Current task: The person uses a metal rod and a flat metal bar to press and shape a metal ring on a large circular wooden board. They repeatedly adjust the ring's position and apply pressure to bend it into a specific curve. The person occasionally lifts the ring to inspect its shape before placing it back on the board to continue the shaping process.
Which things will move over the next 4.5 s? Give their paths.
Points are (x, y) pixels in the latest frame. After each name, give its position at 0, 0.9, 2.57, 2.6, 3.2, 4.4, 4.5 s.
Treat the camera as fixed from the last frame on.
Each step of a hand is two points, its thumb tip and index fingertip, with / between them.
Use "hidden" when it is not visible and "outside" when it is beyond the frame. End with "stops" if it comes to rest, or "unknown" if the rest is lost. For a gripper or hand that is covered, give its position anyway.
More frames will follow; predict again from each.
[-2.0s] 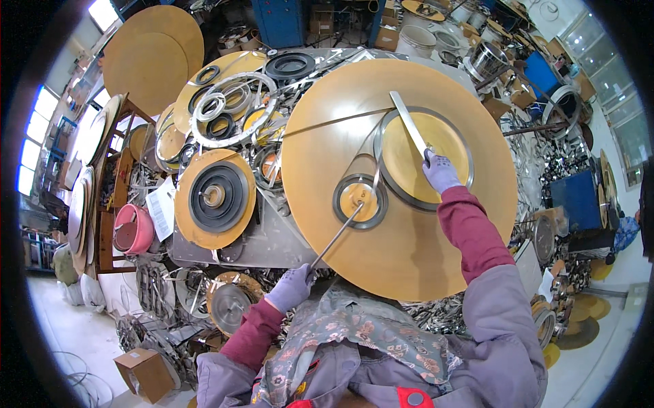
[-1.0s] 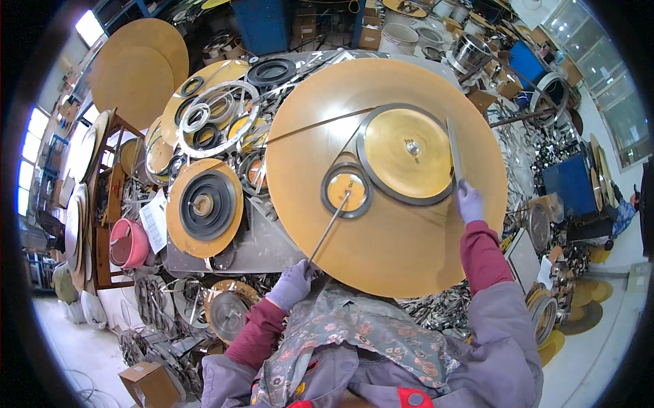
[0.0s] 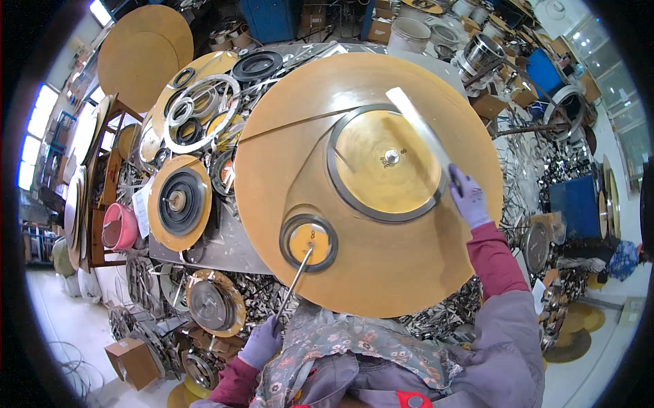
flat metal bar: (423, 135) (469, 178) stops
thin metal rod: (293, 286) (238, 232) hidden hidden hidden (230, 237) (230, 237)
small yellow spool with dark coil: (309, 243) (300, 229) stops
large silver flat ring: (202, 113) (202, 113) (202, 113) (202, 113) (202, 113) (191, 108) (187, 97)
left hand: (280, 328)/(277, 326) (241, 266)/(231, 256) (335, 126)/(336, 112) (330, 130)/(329, 118) (322, 161)/(324, 147) (354, 163)/(354, 158) (352, 159)/(352, 150)
right hand: (451, 184)/(454, 163) (342, 200)/(351, 181) (441, 189)/(454, 185) (438, 190)/(453, 186) (449, 165)/(452, 159) (196, 113)/(193, 113) (191, 104)/(190, 104)

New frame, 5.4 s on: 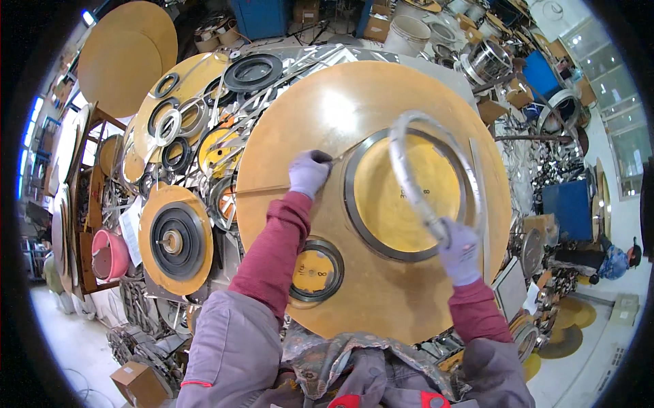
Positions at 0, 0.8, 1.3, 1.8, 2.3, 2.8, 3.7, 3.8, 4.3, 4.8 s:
flat metal bar: (482, 204) (482, 204) (482, 204) (482, 204) (497, 231) (488, 159) (487, 190) (489, 205) (479, 256) (494, 206)
large silver flat ring: (437, 184) (432, 182) (409, 188) (403, 190) (409, 191) (420, 181) (412, 187) (411, 188) (406, 192) (397, 189)
left hand: (328, 165)/(327, 160) (374, 132)/(373, 129) (357, 170)/(348, 163) (346, 179)/(334, 161) (393, 135)/(399, 123) (426, 146)/(431, 139) (423, 152)/(427, 146) (420, 150)/(424, 143) (419, 147)/(422, 141) (405, 130)/(402, 121)
right hand: (442, 238)/(444, 219) (432, 245)/(432, 227) (381, 261)/(388, 239) (462, 205)/(469, 192) (509, 189)/(510, 189) (470, 152)/(475, 154) (481, 181)/(482, 185) (483, 194)/(486, 198) (472, 240)/(475, 244) (481, 200)/(480, 199)

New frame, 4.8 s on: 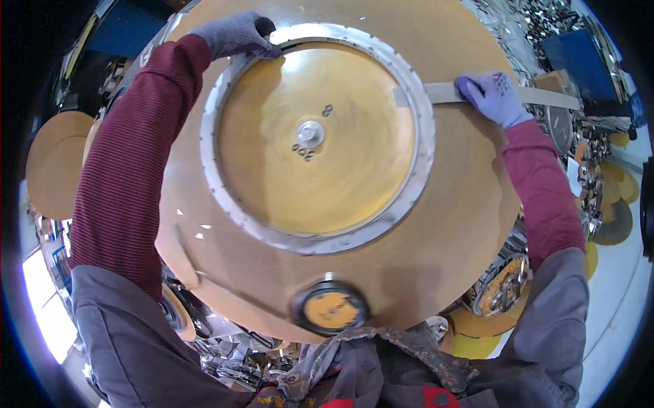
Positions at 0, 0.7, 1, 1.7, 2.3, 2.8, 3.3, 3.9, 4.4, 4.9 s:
flat metal bar: (490, 94) (463, 100) (500, 106) (390, 360) (443, 186) (477, 224) stops
dark coiled metal ring: hidden (316, 144) (250, 203) (287, 386) (284, 363) (274, 387) (282, 384) outside (595, 210) (565, 186)
large silver flat ring: (318, 138) (316, 140) (257, 166) (285, 402) (284, 370) (275, 391) (283, 379) outside (597, 212) (566, 186)
large round turntable board with yellow hub: (337, 153) (322, 157) stops
thin scrap metal strip: hidden hidden (314, 164) (314, 164) (314, 164) (418, 265) (526, 327) hidden hidden hidden
left hand: (277, 56)/(272, 45) (232, 95)/(223, 83) (128, 184)/(115, 147) (251, 347)/(262, 336) (247, 357)/(245, 344) (244, 366)/(241, 348) (219, 364)/(227, 349) outside (503, 287)/(496, 263) (541, 270)/(534, 252)
right hand: (463, 92)/(462, 90) (407, 100)/(424, 91) (422, 154)/(472, 106) (369, 372)/(359, 367) (406, 194)/(434, 172) (453, 317)/(454, 289) (534, 323)/(551, 308) outside (570, 223)/(573, 211) (531, 210)/(536, 201)

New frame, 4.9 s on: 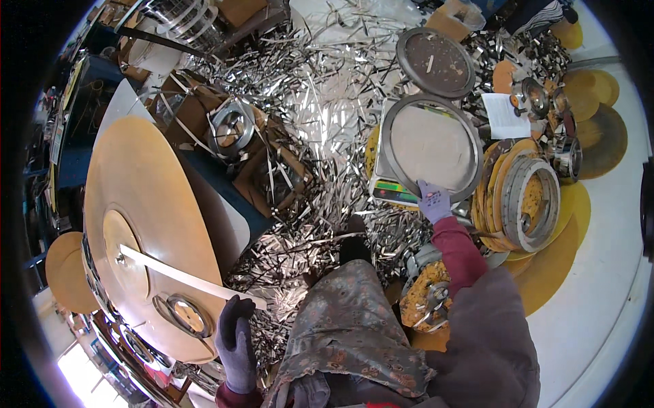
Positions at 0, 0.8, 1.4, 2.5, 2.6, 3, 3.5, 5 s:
flat metal bar: (189, 279) (189, 279) (189, 279) (189, 279) (189, 279) (189, 279) (189, 279) (170, 270)
dark coiled metal ring: (431, 148) (422, 177) (422, 177) (450, 184) (455, 172) (478, 64) (441, 53) hidden
large silver flat ring: (431, 148) (422, 177) (422, 177) (450, 184) (455, 172) (478, 64) (441, 53) hidden
left hand: (242, 321)/(236, 300) (204, 380)/(193, 361) (220, 382)/(211, 367) (298, 341)/(287, 318) (304, 338)/(293, 315) (321, 285)/(315, 266) (328, 259)/(318, 248) (241, 382)/(233, 378)
right hand: (418, 198)/(422, 184) (409, 335)/(413, 328) (400, 269)/(409, 253) (424, 219)/(436, 199) (443, 213)/(445, 193) (470, 108)/(472, 101) (427, 87)/(430, 78) (237, 275)/(222, 252)

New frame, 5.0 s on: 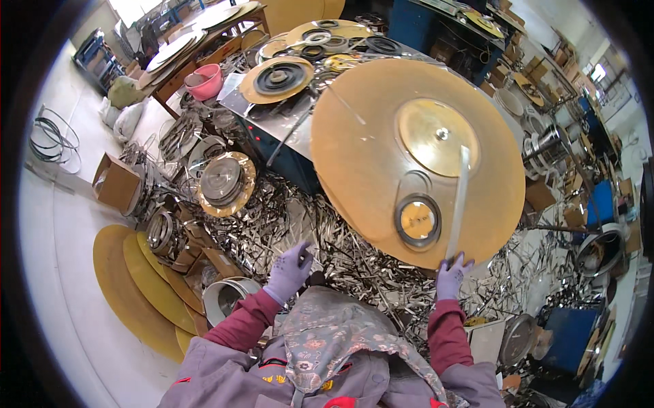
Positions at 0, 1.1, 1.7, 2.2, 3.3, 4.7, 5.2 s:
flat metal bar: (459, 209) (469, 119) (476, 68) (505, 88) (468, 91) (431, 80) (469, 51)
thin metal rod: (289, 135) (281, 110) (295, 110) (304, 113) (323, 131) (325, 84) (328, 85)
small yellow spool with dark coil: (418, 219) (418, 219) (359, 168) (362, 173) (352, 183) (359, 100) (355, 112)
left hand: (312, 257)/(309, 244) (267, 150)/(264, 141) (263, 181)/(274, 166) (267, 185)/(280, 168) (272, 198)/(286, 178) (295, 120)/(295, 120) (292, 135)/(291, 134)
right hand: (444, 263)/(463, 253) (439, 136)/(437, 132) (449, 87)/(450, 85) (497, 94)/(500, 95) (462, 99)/(462, 97) (395, 119)/(392, 119) (445, 74)/(445, 76)

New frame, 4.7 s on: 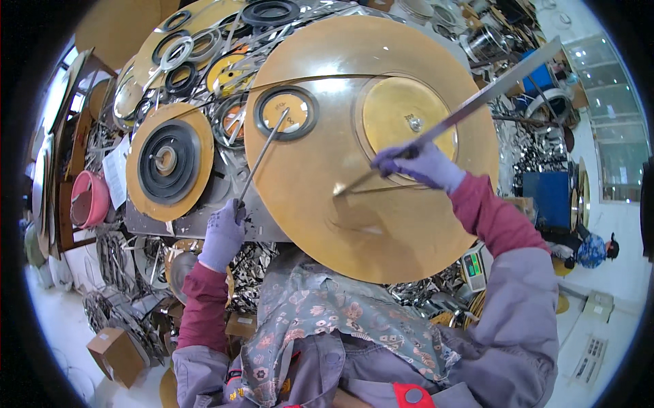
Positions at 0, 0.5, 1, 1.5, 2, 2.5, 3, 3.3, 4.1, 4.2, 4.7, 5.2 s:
flat metal bar: (450, 120) (447, 16) (463, 21) (516, 69) (540, 135) (476, 163) (520, 192) (522, 213) (451, 161) (433, 133) (411, 118) (448, 145)
thin metal rod: (261, 158) (273, 175) (271, 131) (294, 165) (317, 198) (304, 134) (289, 139) (289, 156) (300, 182) (302, 174) (296, 166) (292, 169)
small yellow spool with dark coil: (286, 113) (288, 127) (292, 90) (328, 122) (345, 155) (337, 99) (330, 107) (327, 120) (337, 142) (335, 132) (327, 128) (326, 129)
left hand: (243, 211)/(240, 209) (256, 235)/(254, 233) (249, 182)/(247, 180) (263, 212)/(261, 209) (283, 243)/(280, 238) (274, 175)/(269, 173) (255, 179)/(252, 180) (256, 199)/(257, 194) (268, 225)/(267, 222) (273, 221)/(271, 217) (264, 216)/(263, 209) (262, 219)/(262, 211)
right hand: (387, 165)/(379, 160) (403, 43)/(402, 45) (427, 40)/(428, 43) (474, 75)/(475, 76) (503, 137)/(503, 140) (473, 196)/(485, 184) (526, 204)/(524, 186) (527, 225)/(523, 212) (453, 206)/(454, 189) (443, 195)/(448, 180) (412, 168)/(422, 155) (442, 195)/(450, 186)

